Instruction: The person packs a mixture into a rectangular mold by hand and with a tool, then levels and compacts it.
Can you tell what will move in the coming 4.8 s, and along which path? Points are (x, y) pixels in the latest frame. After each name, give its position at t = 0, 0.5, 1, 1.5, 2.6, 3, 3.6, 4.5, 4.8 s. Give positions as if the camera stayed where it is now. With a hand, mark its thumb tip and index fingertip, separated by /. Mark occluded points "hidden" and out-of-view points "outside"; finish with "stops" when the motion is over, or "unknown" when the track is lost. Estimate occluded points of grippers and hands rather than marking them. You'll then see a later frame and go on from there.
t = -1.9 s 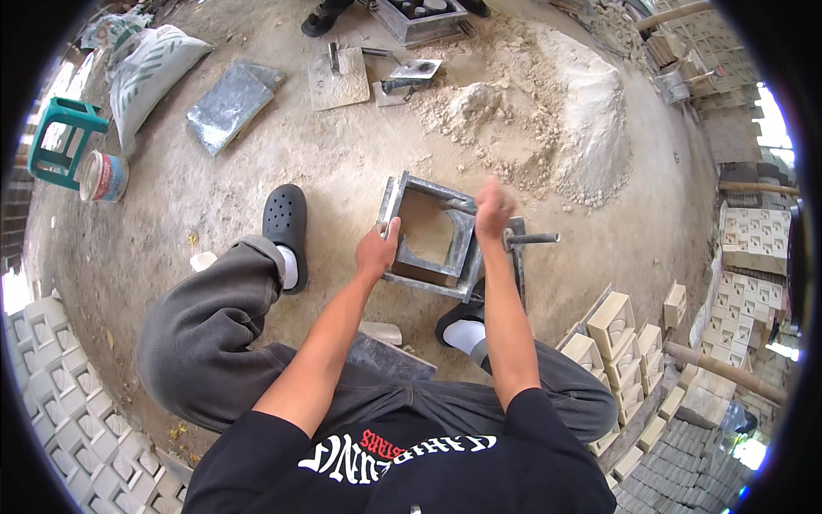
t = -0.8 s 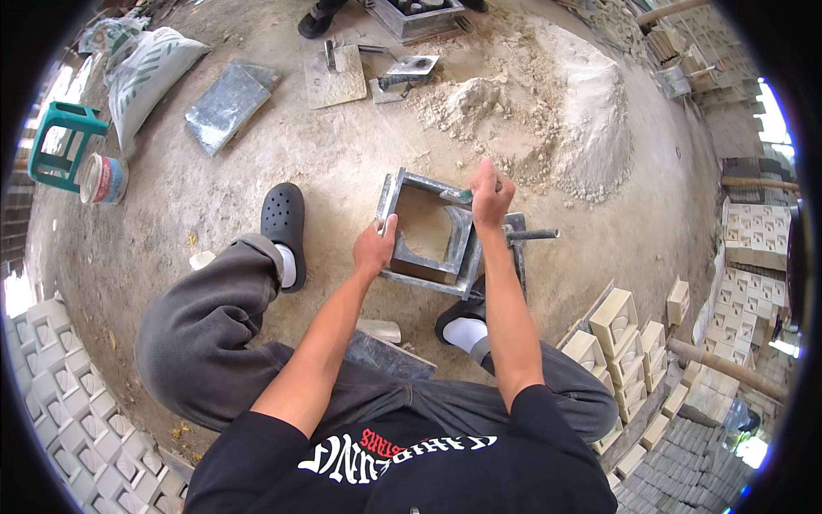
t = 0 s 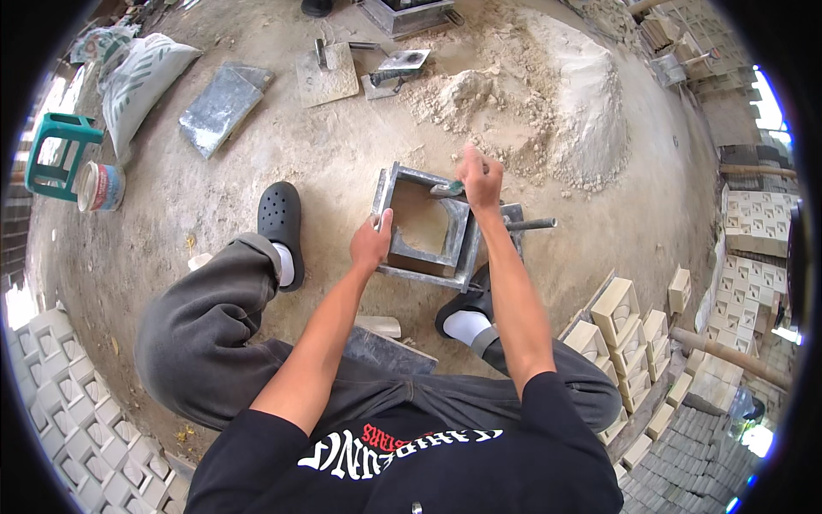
small scraper with green handle: (453, 188) (462, 194) (483, 200) (466, 191) (443, 181) (434, 185) (423, 182) stops
right hand: (472, 152)/(467, 179) (482, 161)/(476, 186) (497, 169)/(491, 195) (490, 160)/(481, 187) (453, 151)/(447, 177) (441, 152)/(438, 177) (429, 147)/(428, 175) (423, 152)/(424, 181) (434, 149)/(430, 177)

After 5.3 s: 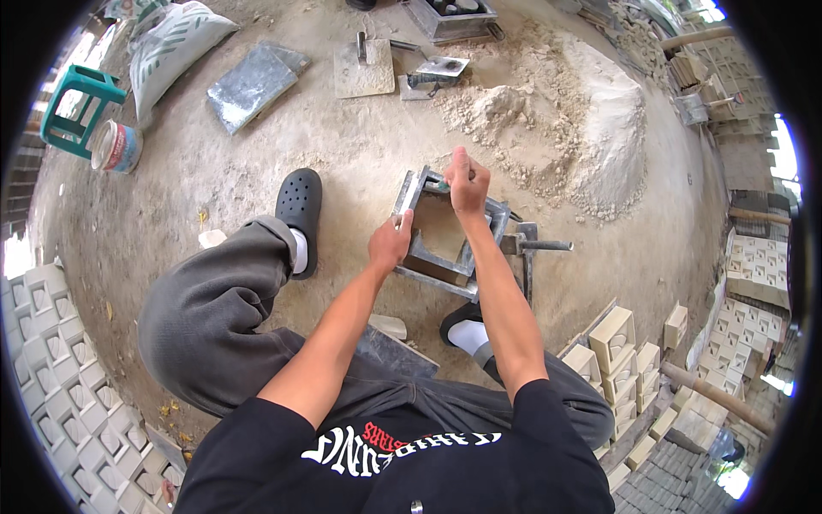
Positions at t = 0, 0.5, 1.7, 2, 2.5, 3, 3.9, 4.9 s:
small scraper with green handle: (446, 185) (442, 191) (441, 196) (442, 195) (450, 186) (457, 191) (466, 201) (443, 192)
right hand: (462, 152)/(453, 182) (456, 158)/(448, 186) (467, 163)/(454, 189) (464, 162)/(453, 188) (477, 153)/(465, 179) (484, 163)/(473, 188) (490, 172)/(481, 198) (452, 160)/(448, 182)

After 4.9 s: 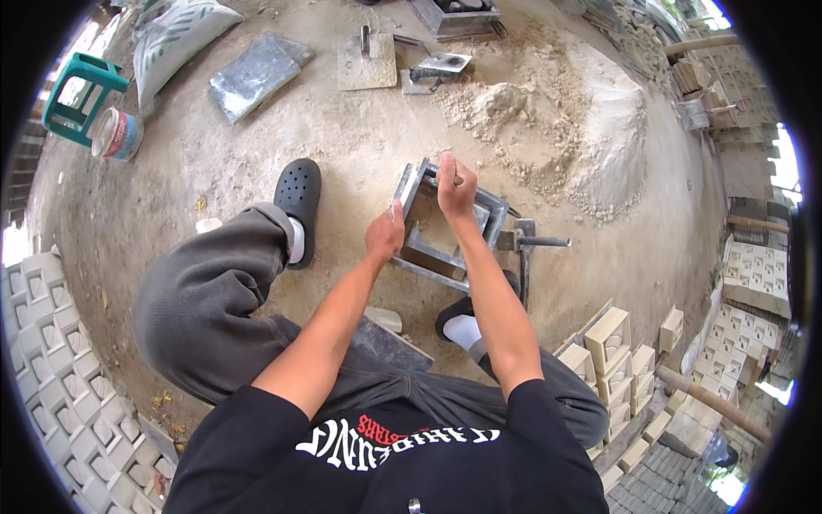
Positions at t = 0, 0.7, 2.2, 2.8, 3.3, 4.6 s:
small scraper with green handle: (438, 184) (434, 187) (428, 200) (425, 209) (421, 215) (415, 212)
right hand: (447, 152)/(443, 173) (449, 161)/(445, 186) (452, 172)/(441, 198) (454, 185)/(441, 212) (452, 193)/(438, 221) (441, 188)/(435, 219)

